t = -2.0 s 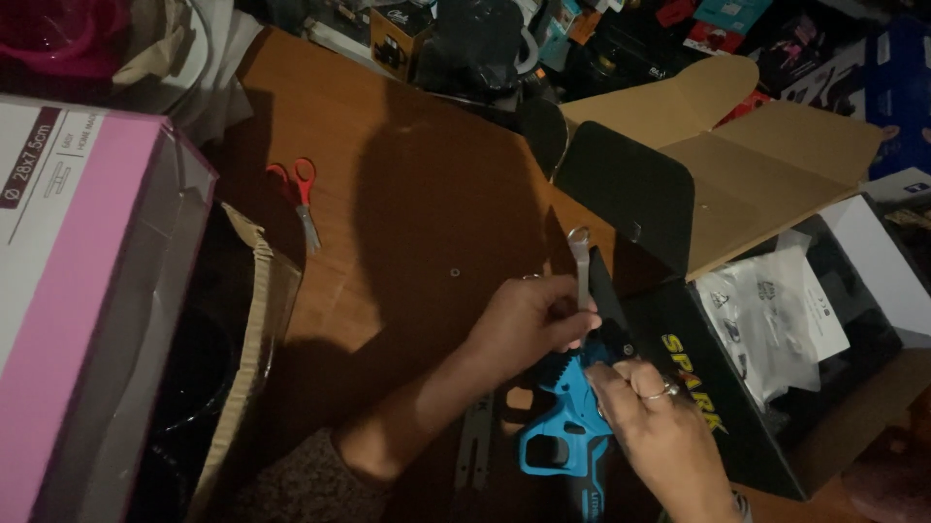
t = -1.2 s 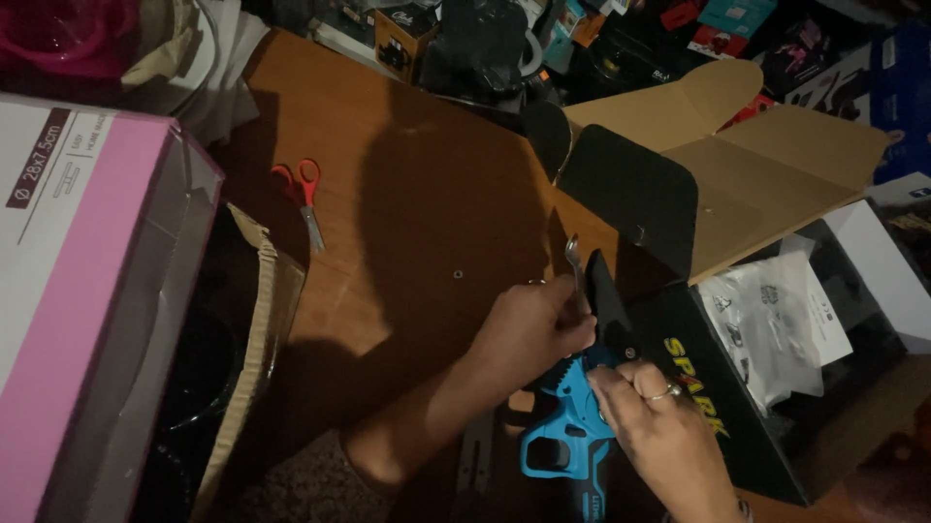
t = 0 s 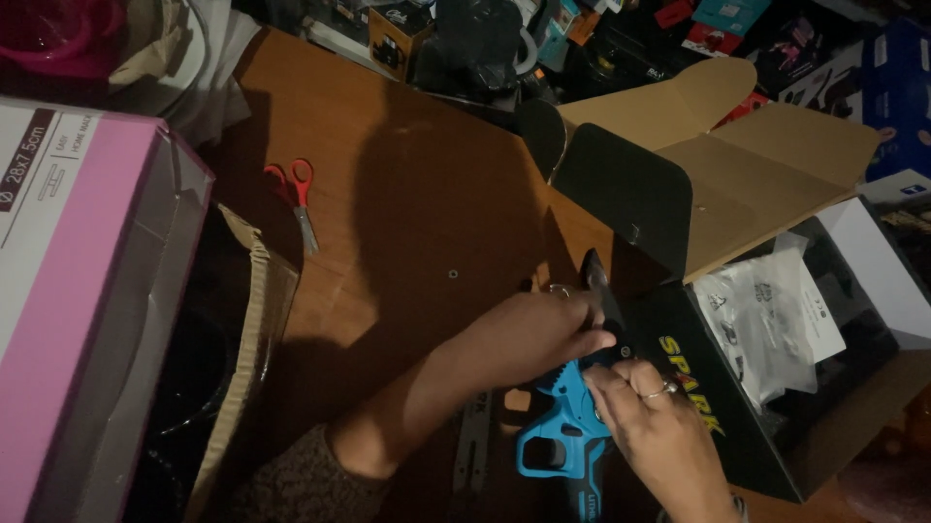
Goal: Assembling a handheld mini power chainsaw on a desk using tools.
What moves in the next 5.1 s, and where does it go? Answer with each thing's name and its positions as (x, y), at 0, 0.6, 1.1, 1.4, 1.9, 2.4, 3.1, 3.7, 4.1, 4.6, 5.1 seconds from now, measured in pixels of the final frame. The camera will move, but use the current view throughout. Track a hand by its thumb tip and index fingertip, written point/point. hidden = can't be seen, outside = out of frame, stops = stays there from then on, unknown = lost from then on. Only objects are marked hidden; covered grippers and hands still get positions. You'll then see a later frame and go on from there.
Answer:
silver ring wrench: (598, 308) (610, 309) (580, 293) (573, 288) (574, 292) (576, 287) (580, 291) (564, 286) (561, 284) stops
left hand: (600, 342)/(582, 333) (607, 350)/(603, 317) (586, 327)/(590, 320) (580, 323)/(583, 308) (581, 323)/(582, 312) (581, 325)/(579, 313) (581, 328)/(582, 315) (577, 320)/(576, 311) (574, 314)/(573, 306) stops
right hand: (601, 395)/(602, 370) (600, 391)/(604, 373) (597, 388)/(606, 370) (602, 394)/(598, 371) (591, 404)/(596, 370) (592, 404)/(596, 373) (593, 404)/(597, 373) (591, 404)/(596, 380) (591, 399)/(594, 378) (596, 407)/(608, 398) outside

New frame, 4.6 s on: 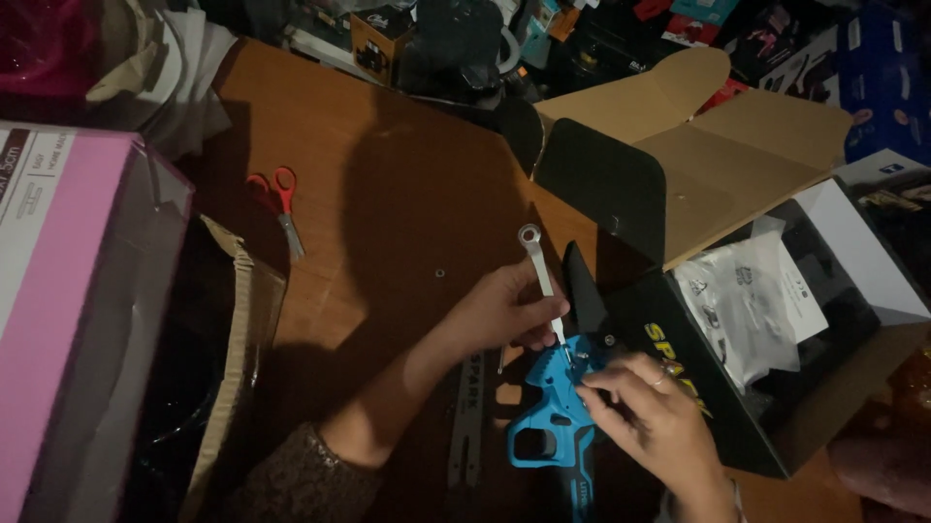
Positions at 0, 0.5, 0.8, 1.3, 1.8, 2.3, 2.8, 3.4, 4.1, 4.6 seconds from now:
blue mini chainsaw: (564, 401) (571, 405) (560, 401) (570, 404) (596, 419) (626, 443) (620, 445) (621, 450) (599, 441) (621, 436)
silver ring wrench: (545, 282) (541, 284) (519, 284) (470, 325) (485, 367) (511, 372) (513, 375) (511, 378) (516, 374) (519, 370)
left hand: (560, 311)/(558, 302) (555, 311)/(555, 300) (533, 307)/(536, 290) (497, 337)/(479, 306) (523, 378)/(486, 294) (551, 389)/(553, 332) (551, 391)/(555, 339) (552, 398)/(557, 346) (552, 390)/(551, 339) (557, 386)/(556, 334)
right hand: (584, 397)/(595, 388) outside outside outside (650, 520)/outside (524, 452)/(517, 424) (529, 445)/(530, 440) (548, 479)/(530, 410) (623, 444)/(608, 412) (517, 465)/(530, 436)

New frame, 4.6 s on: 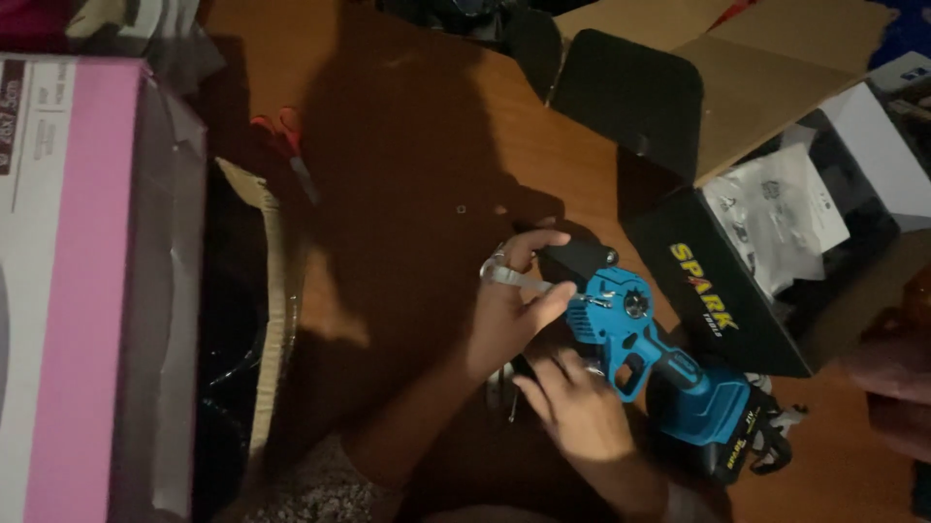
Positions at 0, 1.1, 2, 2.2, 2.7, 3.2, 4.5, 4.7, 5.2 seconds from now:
blue mini chainsaw: (630, 334) (618, 326) (614, 328) (612, 329) (607, 332) (605, 334) (605, 345) (604, 346) (606, 359)
silver ring wrench: (527, 282) (532, 280) (532, 278) (531, 278) (528, 279) (526, 276) (496, 266) stops
black-handled screwdriver: hidden (608, 229) (571, 240) (561, 243) (541, 244) (526, 250) (524, 271) (525, 270) (533, 280)
left hand: (565, 294)/(563, 242) (566, 290)/(561, 238) (569, 290)/(553, 235) (570, 291)/(551, 237) (574, 291)/(553, 259) (574, 297)/(559, 250) (570, 301)/(558, 240) (568, 301)/(558, 241) (570, 299)/(553, 226)
right hand: (523, 381)/(535, 353) (613, 253)/(611, 218) (577, 261)/(569, 231) (568, 266)/(559, 231) (555, 272)/(543, 236) (548, 284)/(547, 255) (545, 294)/(555, 274) (547, 296)/(554, 275) (537, 304)/(554, 278)

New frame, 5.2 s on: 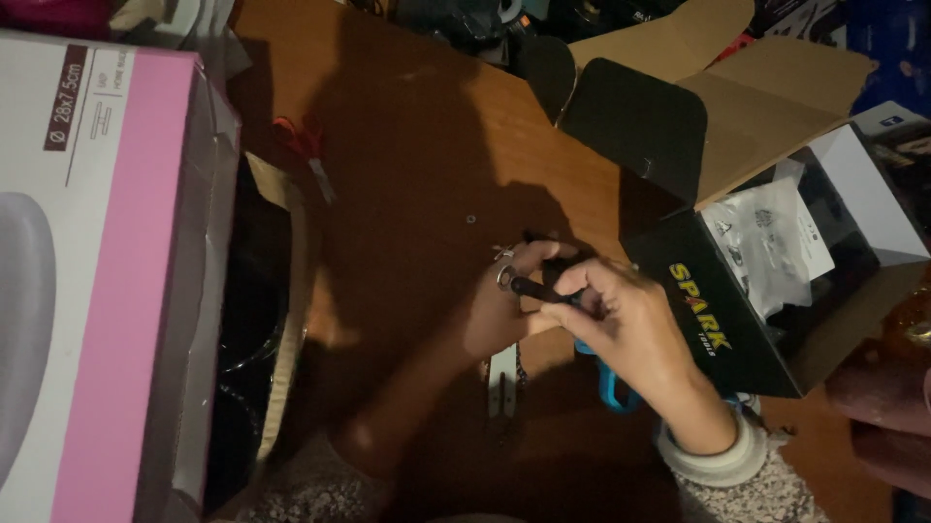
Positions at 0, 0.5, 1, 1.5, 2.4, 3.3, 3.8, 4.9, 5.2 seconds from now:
blue mini chainsaw: (608, 372) (674, 362) (677, 362) (625, 339) (615, 338) (613, 342) stops
silver ring wrench: (509, 280) (535, 292) (535, 292) (535, 292) (567, 301) hidden hidden hidden hidden
black-handled screwdriver: (543, 292) (542, 307) (550, 320) (572, 310) hidden hidden hidden hidden hidden
left hand: (575, 313)/(562, 243) (506, 274)/(509, 253) (533, 330)/(524, 314) (520, 329)/(550, 300) (564, 325)/(567, 302) (544, 311)/(548, 295) (548, 307)/(553, 294) (545, 317)/(549, 305) (563, 320)/(560, 312)
right hand: (544, 316)/(562, 292) (553, 319)/(563, 304) (559, 335)/(563, 310) (629, 360)/(645, 310) (613, 353)/(630, 306) (619, 343)/(628, 310) (622, 343)/(629, 314) stops

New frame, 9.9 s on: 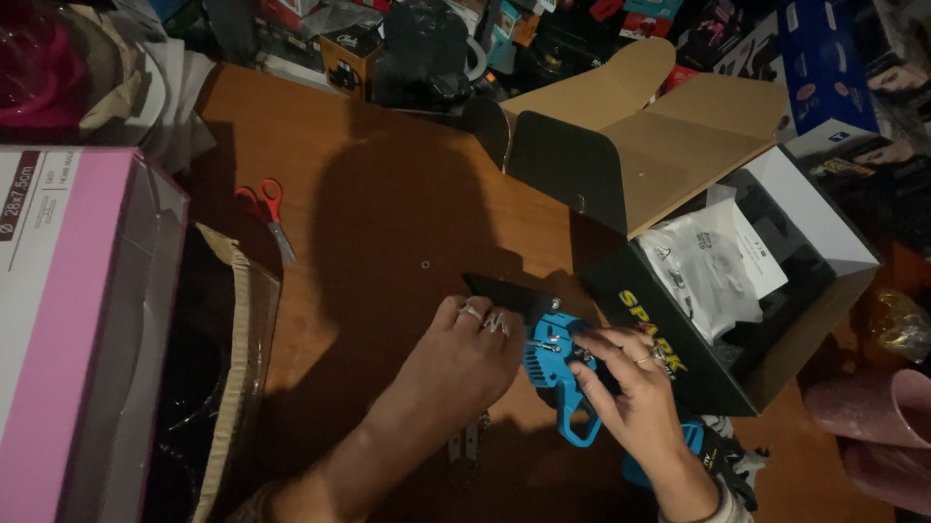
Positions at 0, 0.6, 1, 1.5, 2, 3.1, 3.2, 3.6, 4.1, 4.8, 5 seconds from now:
left hand: (499, 343)/(498, 329) (511, 350)/(507, 345) (510, 346)/(508, 332) (500, 344)/(503, 326) (516, 351)/(516, 329) (500, 344)/(504, 324) (497, 346)/(504, 330) (499, 348)/(502, 335) (505, 341)/(511, 325) (504, 341)/(505, 334) (505, 337)/(509, 326)
right hand: (571, 372)/(577, 339) (570, 371)/(577, 341) (571, 370)/(578, 339) (570, 370)/(577, 339) (570, 371)/(577, 340) (569, 373)/(575, 344) (570, 373)/(575, 344) (570, 378)/(570, 350) (569, 384)/(561, 355) stops

